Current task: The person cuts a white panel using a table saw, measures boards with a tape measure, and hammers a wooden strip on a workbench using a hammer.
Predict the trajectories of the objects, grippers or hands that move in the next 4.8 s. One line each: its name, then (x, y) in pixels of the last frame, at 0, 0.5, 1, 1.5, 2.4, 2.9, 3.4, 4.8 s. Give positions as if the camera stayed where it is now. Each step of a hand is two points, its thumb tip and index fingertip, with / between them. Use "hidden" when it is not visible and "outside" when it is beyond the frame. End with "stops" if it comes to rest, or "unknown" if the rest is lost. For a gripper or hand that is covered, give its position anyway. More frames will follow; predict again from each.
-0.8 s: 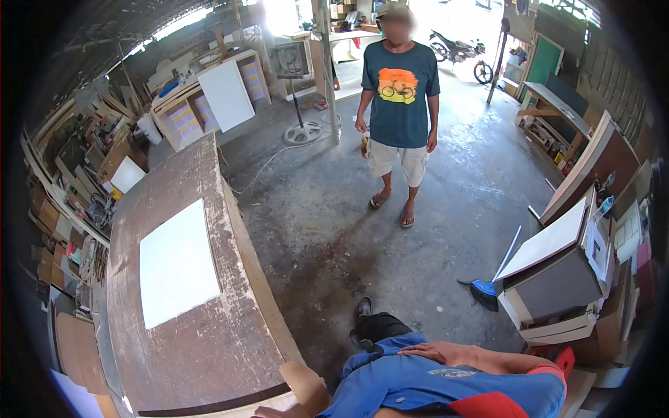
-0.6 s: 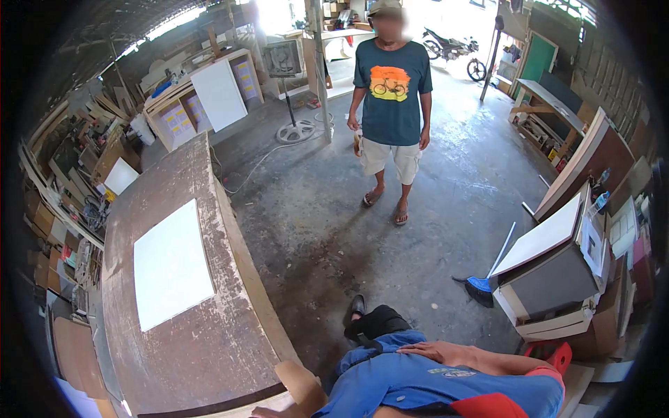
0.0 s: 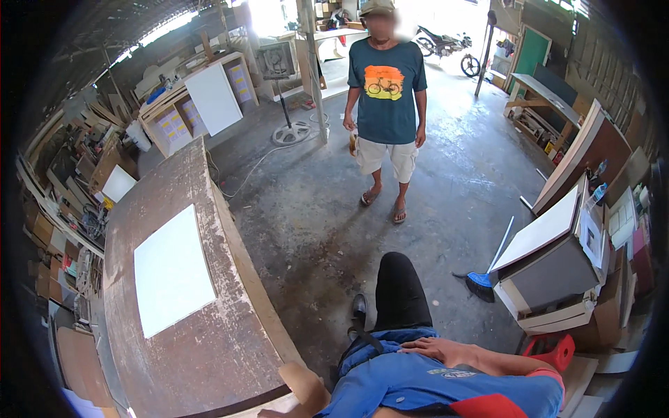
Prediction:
left hand: (256, 413)/outside (256, 416)/outside (253, 417)/outside outside outside stops
right hand: (432, 378)/(403, 347) (429, 379)/(396, 349) (424, 379)/(389, 350) (414, 386)/(382, 356) (420, 377)/(388, 349) (425, 374)/(391, 346) (428, 372)/(396, 346) (431, 367)/(402, 342)

